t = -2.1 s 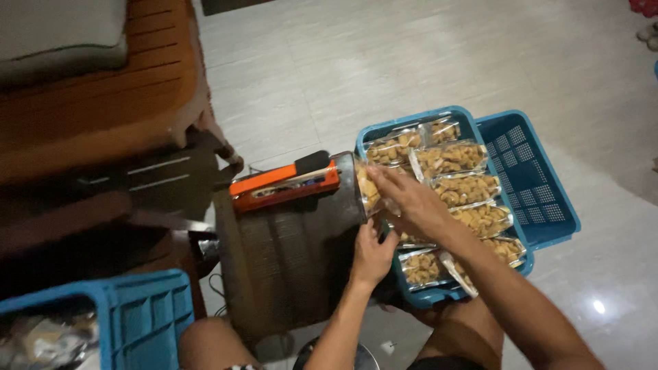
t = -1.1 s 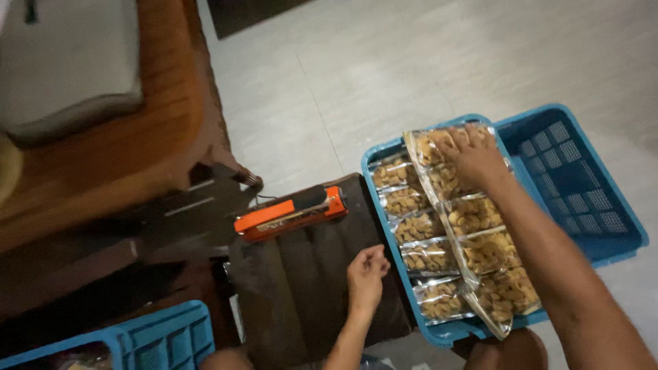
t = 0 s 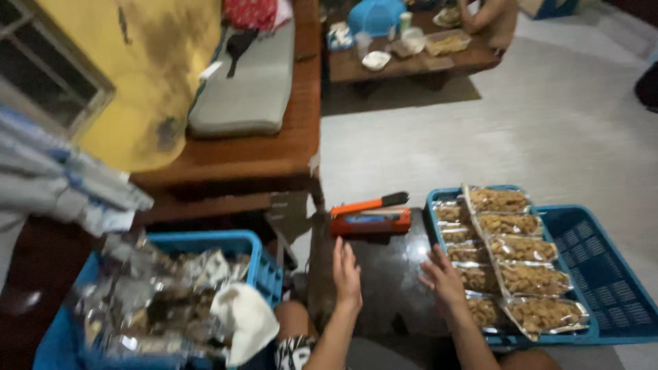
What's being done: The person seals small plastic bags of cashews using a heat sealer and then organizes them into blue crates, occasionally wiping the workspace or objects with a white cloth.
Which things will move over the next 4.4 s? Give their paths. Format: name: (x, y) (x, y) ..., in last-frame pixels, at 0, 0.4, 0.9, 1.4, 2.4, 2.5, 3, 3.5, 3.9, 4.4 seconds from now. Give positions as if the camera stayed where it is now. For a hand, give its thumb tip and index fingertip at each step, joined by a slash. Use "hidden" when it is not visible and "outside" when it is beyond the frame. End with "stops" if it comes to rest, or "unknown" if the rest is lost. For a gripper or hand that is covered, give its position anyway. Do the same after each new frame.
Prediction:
white cloth: (247, 320) (247, 320) (247, 320) (261, 316) (335, 269) (335, 264) (328, 256) (334, 292) (338, 287) (343, 276)
left hand: (347, 250)/(341, 241) (331, 249)/(326, 237) (289, 254)/(283, 257) (249, 285)/(246, 280) (338, 276)/(320, 234) (330, 262)/(326, 238) (312, 241)/(314, 244) (330, 253)/(333, 250) (224, 258)/(219, 243) (193, 247)/(184, 254)
right hand: (429, 266)/(436, 251) (399, 268)/(408, 247) (373, 265)/(384, 244) (350, 266)/(359, 242) (347, 252)/(340, 246) (349, 251)/(344, 248) (378, 240)/(378, 241) (318, 283)/(317, 265) (316, 275)/(313, 258) (314, 271)/(310, 257)

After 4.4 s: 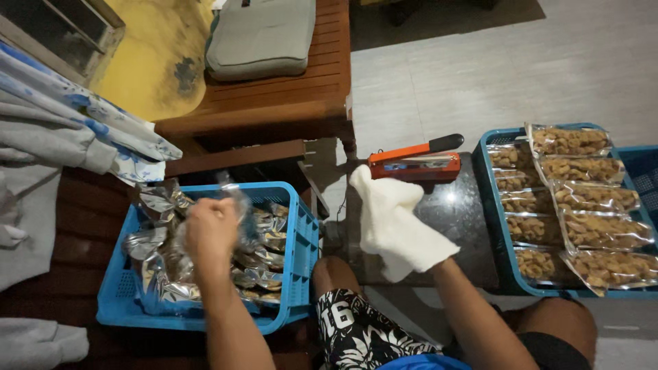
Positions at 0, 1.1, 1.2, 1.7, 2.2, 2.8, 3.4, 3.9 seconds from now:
white cloth: (398, 226) (438, 237) (427, 225) (448, 281) (461, 251) (441, 247) (449, 256) (458, 260)
foil-backed bag of cashews: (234, 214) (392, 216) (392, 235) (399, 231) (379, 238) (379, 239) (390, 246) (381, 235)
left hand: (232, 202)/(223, 210) (395, 215)/(387, 199) (393, 222)/(393, 204) (392, 225)/(388, 210) (392, 254)/(369, 230) (385, 245)/(374, 226) (384, 230)/(389, 222) (374, 226)/(370, 212)
right hand: (367, 222)/(359, 208) (382, 223)/(374, 207) (379, 223)/(371, 205) (390, 262)/(373, 247) (399, 255)/(381, 212) (392, 235)/(377, 204) (396, 245)/(384, 222) (398, 239)/(391, 224)

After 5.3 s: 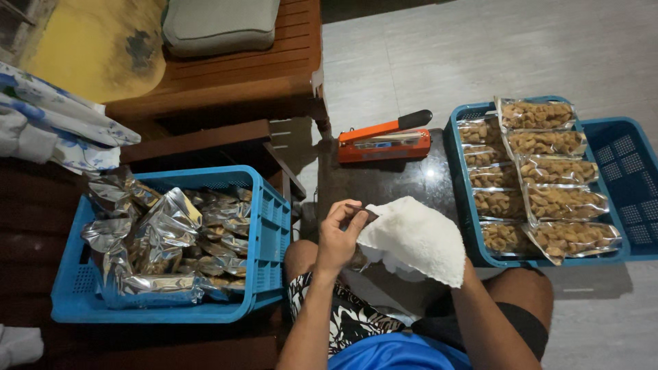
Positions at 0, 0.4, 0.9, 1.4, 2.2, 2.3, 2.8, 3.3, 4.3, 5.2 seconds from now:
white cloth: (414, 238) (406, 224) (403, 208) (375, 207) (307, 230) (314, 227) (331, 232) (354, 231) (340, 236) (406, 225)
foil-backed bag of cashews: (362, 236) (366, 226) (351, 202) (341, 187) stops
foil-backed bag of cashews: hidden hidden hidden hidden hidden hidden hidden (183, 237) (318, 240) (352, 224)
left hand: (365, 215)/(363, 210) (366, 210)/(367, 212) (343, 193)/(347, 195) (337, 185)/(337, 184) (181, 229)/(182, 218) (182, 232)/(176, 220) (200, 236)/(210, 225) (193, 239)/(190, 240) (316, 229)/(315, 226) (364, 233)/(343, 215)
right hand: (376, 227)/(373, 188) (365, 218)/(364, 174) (363, 209)/(365, 162) (343, 218)/(343, 158) (280, 251)/(274, 179) (285, 252)/(279, 179) (294, 269)/(283, 186) (315, 261)/(304, 193) (305, 244)/(299, 209) (354, 246)/(339, 228)

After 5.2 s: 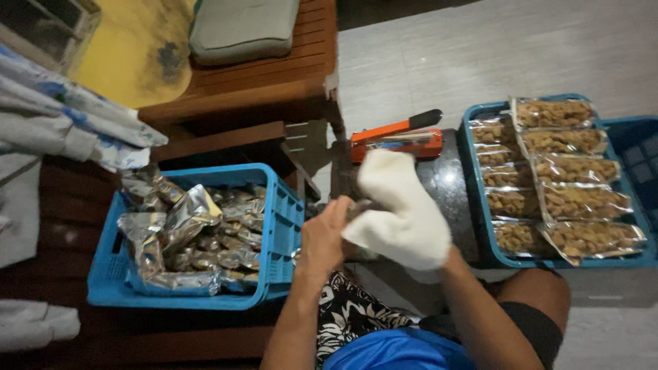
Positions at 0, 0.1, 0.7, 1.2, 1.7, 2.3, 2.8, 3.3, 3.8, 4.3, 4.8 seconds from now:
white cloth: (401, 213) (383, 210) (405, 230) (408, 239) (400, 242) (403, 244) (403, 244) (399, 241) (394, 233) (395, 220) (333, 216)
foil-backed bag of cashews: (357, 218) (350, 231) (349, 220) (359, 233) (358, 237) (357, 242) (358, 241) (361, 236) (357, 225) (351, 213) (351, 209)
left hand: (368, 227)/(348, 210) (369, 229)/(354, 211) (364, 223)/(350, 206) (363, 217)/(364, 219) (358, 220)/(361, 225) (360, 220)/(364, 225) (363, 221)/(365, 223) (360, 225)/(365, 222) (357, 221)/(359, 212) (338, 213)/(347, 214) (234, 195)/(235, 190)
right hand: (352, 232)/(339, 216) (346, 224)/(335, 206) (377, 220)/(364, 205) (383, 232)/(373, 220) (376, 227)/(375, 220) (377, 235)/(374, 229) (379, 236)/(379, 232) (378, 241)/(375, 235) (373, 228)/(382, 227) (368, 222)/(358, 199) (319, 225)/(304, 181)

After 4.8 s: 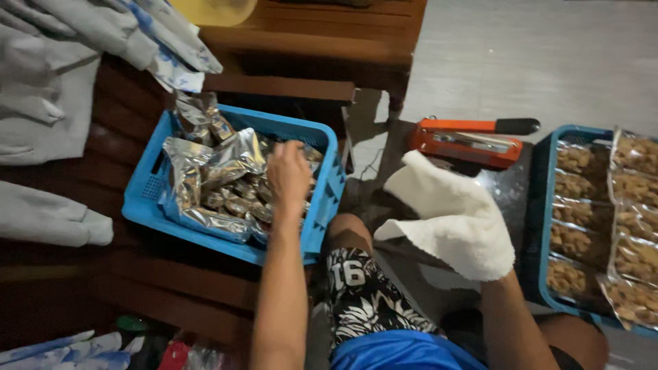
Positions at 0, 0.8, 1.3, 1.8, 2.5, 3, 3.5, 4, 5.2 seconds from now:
white cloth: (452, 219) (370, 187) (399, 214) (518, 214) (570, 281) (536, 266) (505, 269) (496, 276) (481, 264)
foil-backed bag of cashews: hidden (196, 168) (367, 161) (628, 235) (629, 248) (515, 252) (479, 258) (462, 254) (419, 229)
left hand: (300, 151)/(301, 146) (234, 163)/(234, 166) (321, 172)/(319, 170) (483, 213)/(477, 209) (490, 213)/(479, 189) (451, 251)/(437, 221) (448, 239)/(443, 215) (434, 223)/(437, 215) (393, 226)/(401, 221)
right hand: (434, 226)/(420, 167) (334, 207)/(336, 143) (339, 234)/(377, 133) (470, 206)/(497, 180) (507, 268)/(498, 243) (494, 245)/(481, 226) (476, 244)/(471, 242) (456, 257)/(458, 258) (448, 264)/(457, 262)

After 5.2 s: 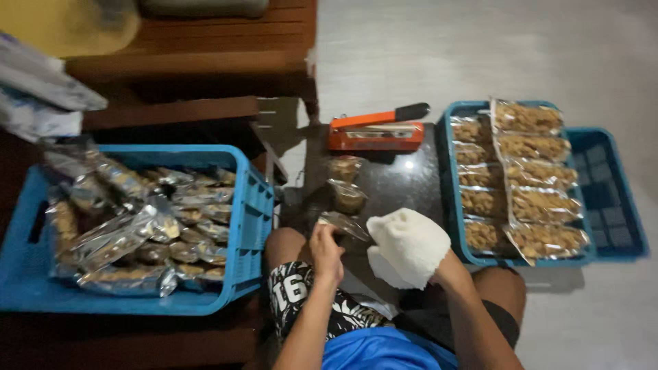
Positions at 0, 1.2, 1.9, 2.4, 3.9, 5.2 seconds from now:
white cloth: (408, 247) (344, 234) (273, 217) (177, 202) (246, 197) (418, 268)
foil-backed bag of cashews: (344, 228) hidden hidden (348, 205) stops
foil-backed bag of cashews: (123, 235) (123, 235) (125, 229) (132, 223) (154, 198) (355, 270)
left hand: (331, 227)/(338, 221) (257, 196)/(259, 194) (192, 200)/(187, 195) (182, 199)/(186, 191) (201, 213)/(202, 227) (370, 282)/(345, 252)
right hand: (380, 254)/(388, 249) (292, 238)/(291, 231) (211, 221)/(223, 194) (123, 222)/(135, 162) (210, 219)/(201, 190) (387, 261)/(379, 241)

